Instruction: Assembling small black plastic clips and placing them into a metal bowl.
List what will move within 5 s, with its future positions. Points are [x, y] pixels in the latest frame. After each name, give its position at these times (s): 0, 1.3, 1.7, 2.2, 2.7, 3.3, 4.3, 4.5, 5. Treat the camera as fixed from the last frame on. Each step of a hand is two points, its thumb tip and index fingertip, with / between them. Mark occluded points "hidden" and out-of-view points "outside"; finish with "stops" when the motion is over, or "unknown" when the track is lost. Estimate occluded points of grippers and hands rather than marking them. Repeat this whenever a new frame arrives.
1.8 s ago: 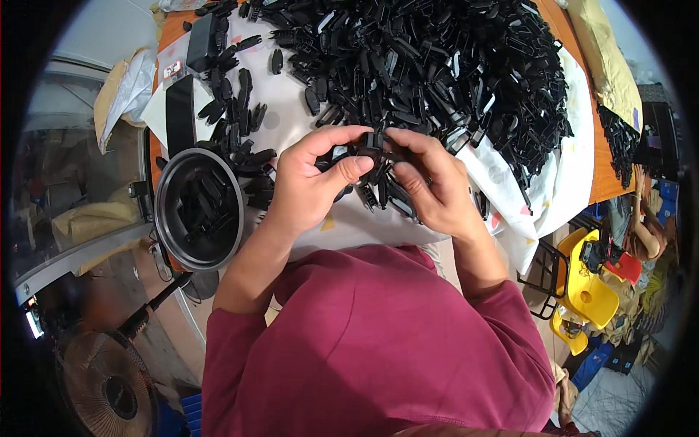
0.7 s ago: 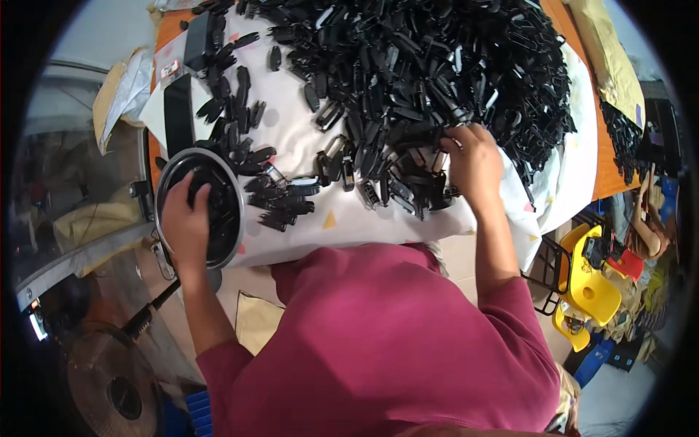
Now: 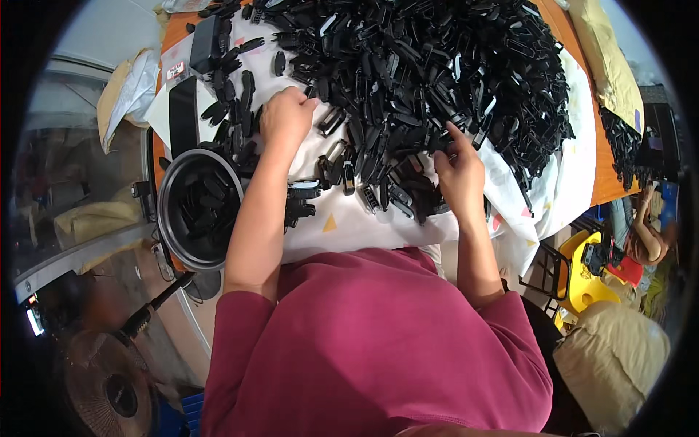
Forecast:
black plastic clip half: [310, 94] [390, 178] hidden hidden hidden hidden hidden hidden hidden
black plastic clip half: hidden hidden hidden [377, 115] [444, 95] [448, 123] hidden hidden hidden
black plastic clip half: hidden hidden hidden [451, 138] [469, 135] [463, 130] hidden hidden hidden
left hand: [311, 103]/[297, 106] [373, 176]/[378, 158] [399, 120]/[401, 115] [391, 119]/[394, 111] [454, 94]/[448, 92] [451, 136]/[452, 110] [381, 104]/[379, 97] [391, 116]/[389, 103] [389, 109]/[385, 85]
right hand: [437, 155]/[443, 133] [383, 195]/[387, 181] [458, 147]/[461, 138] [440, 154]/[448, 144] [467, 138]/[475, 113] [472, 146]/[476, 122] [422, 137]/[427, 128] [425, 133]/[434, 130] [436, 141]/[441, 138]

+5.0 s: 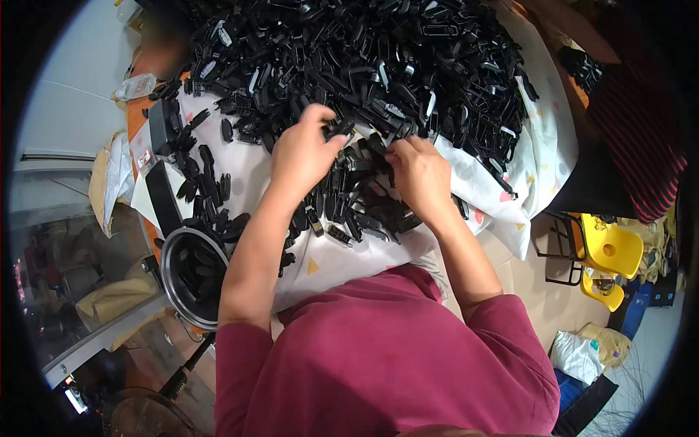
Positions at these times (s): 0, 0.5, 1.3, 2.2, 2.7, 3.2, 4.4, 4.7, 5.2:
black plastic clip half: [337, 129] [295, 167] [327, 184] [271, 247] hidden hidden hidden hidden hidden
black plastic clip half: [379, 147] [359, 120] [349, 179] hidden hidden hidden hidden hidden hidden
black plastic clip half: hidden hidden hidden hidden hidden [373, 147] [342, 184] [348, 184] [351, 189]
black plastic clip half: hidden hidden hidden hidden [402, 113] [433, 145] [361, 182] hidden hidden
left hand: [335, 142]/[324, 120] [316, 167]/[308, 170] [340, 202]/[326, 173] [253, 257]/[250, 242] [307, 182]/[304, 172] [374, 159]/[367, 143] [351, 202]/[337, 173] [341, 191]/[342, 172] [328, 181]/[334, 172]
right hand: [390, 157]/[395, 152] [370, 132]/[373, 127] [375, 185]/[355, 160] [328, 220]/[325, 204] [394, 129]/[388, 115] [429, 157]/[436, 142] [380, 195]/[367, 172] [365, 204]/[358, 182] [360, 194]/[363, 182]

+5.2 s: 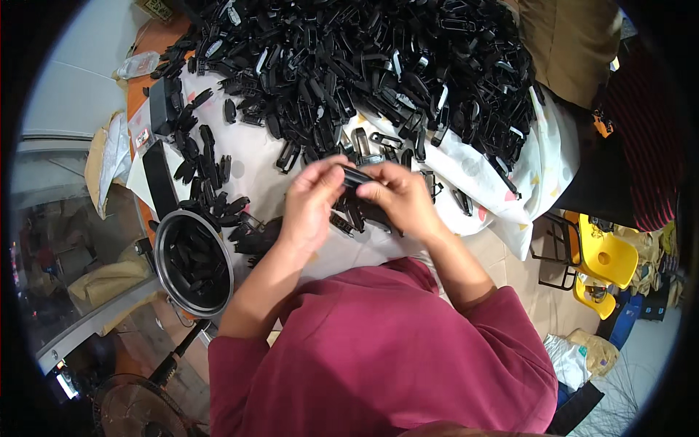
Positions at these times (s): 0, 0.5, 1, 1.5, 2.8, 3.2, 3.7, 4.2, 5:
black plastic clip half: hidden [382, 144] [365, 163] [364, 170] hidden hidden hidden hidden hidden
black plastic clip half: hidden [412, 133] [389, 159] [393, 169] hidden hidden hidden hidden hidden
black plastic clip half: hidden hidden hidden hidden hidden [375, 130] [335, 163] [345, 173] [356, 199]
black plastic clip half: hidden hidden hidden hidden hidden [398, 154] [373, 165] [365, 170] hidden
left hand: [333, 166]/[340, 158] [370, 147]/[368, 138] [373, 175]/[358, 144] [376, 189]/[365, 154] [390, 159]/[380, 156] [371, 141]/[361, 126] [346, 181]/[347, 156] [355, 191]/[344, 160] [335, 201]/[343, 182]
right hand: [364, 181]/[368, 170] [421, 132]/[419, 117] [397, 172]/[399, 146] [411, 184]/[402, 163] [420, 164]/[417, 153] [408, 177]/[400, 167] [352, 175]/[378, 162] [376, 181]/[369, 157] [353, 217]/[357, 193]

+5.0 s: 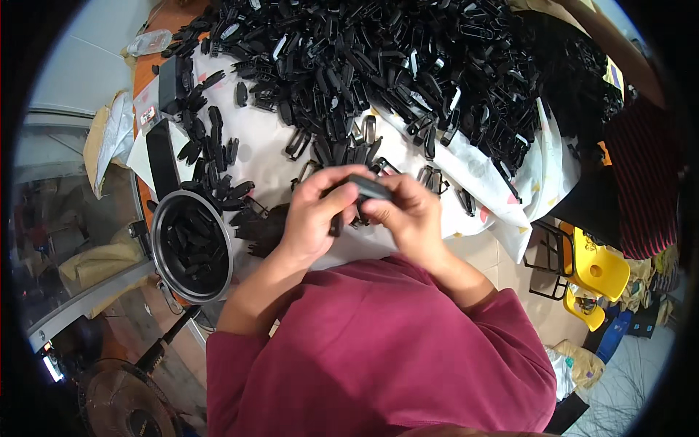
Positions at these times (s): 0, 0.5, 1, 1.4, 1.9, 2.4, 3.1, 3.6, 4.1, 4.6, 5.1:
black plastic clip half: hidden hidden hidden [328, 149] [359, 162] [372, 165] [367, 183] hidden hidden hidden hidden
black plastic clip half: hidden [429, 133] [432, 146] [408, 153] [381, 164] [396, 161] hidden hidden hidden hidden hidden
black plastic clip half: hidden hidden hidden hidden hidden hidden hidden hidden [334, 108] [354, 140] [363, 152]
black plastic clip half: hidden hidden hidden hidden hidden hidden hidden hidden [414, 122] [397, 135] [388, 149]
left hand: [350, 188]/[358, 170] [218, 200]/[207, 190] [337, 140]/[322, 131] [329, 150]/[328, 136] [360, 177]/[353, 144] [373, 186]/[369, 155] [360, 193]/[358, 170] [283, 113]/[285, 110] [337, 119]/[333, 101] [355, 151]/[353, 121] [361, 166]/[361, 134]
right hand: [364, 206]/[369, 183] [425, 144]/[438, 132] [437, 148]/[441, 136] [421, 145]/[416, 139] [389, 177]/[389, 152] [399, 184]/[400, 160] [374, 206]/[383, 178] [377, 135]/[386, 118] [407, 130]/[414, 115] [417, 122]/[398, 123] [406, 138]/[402, 139]

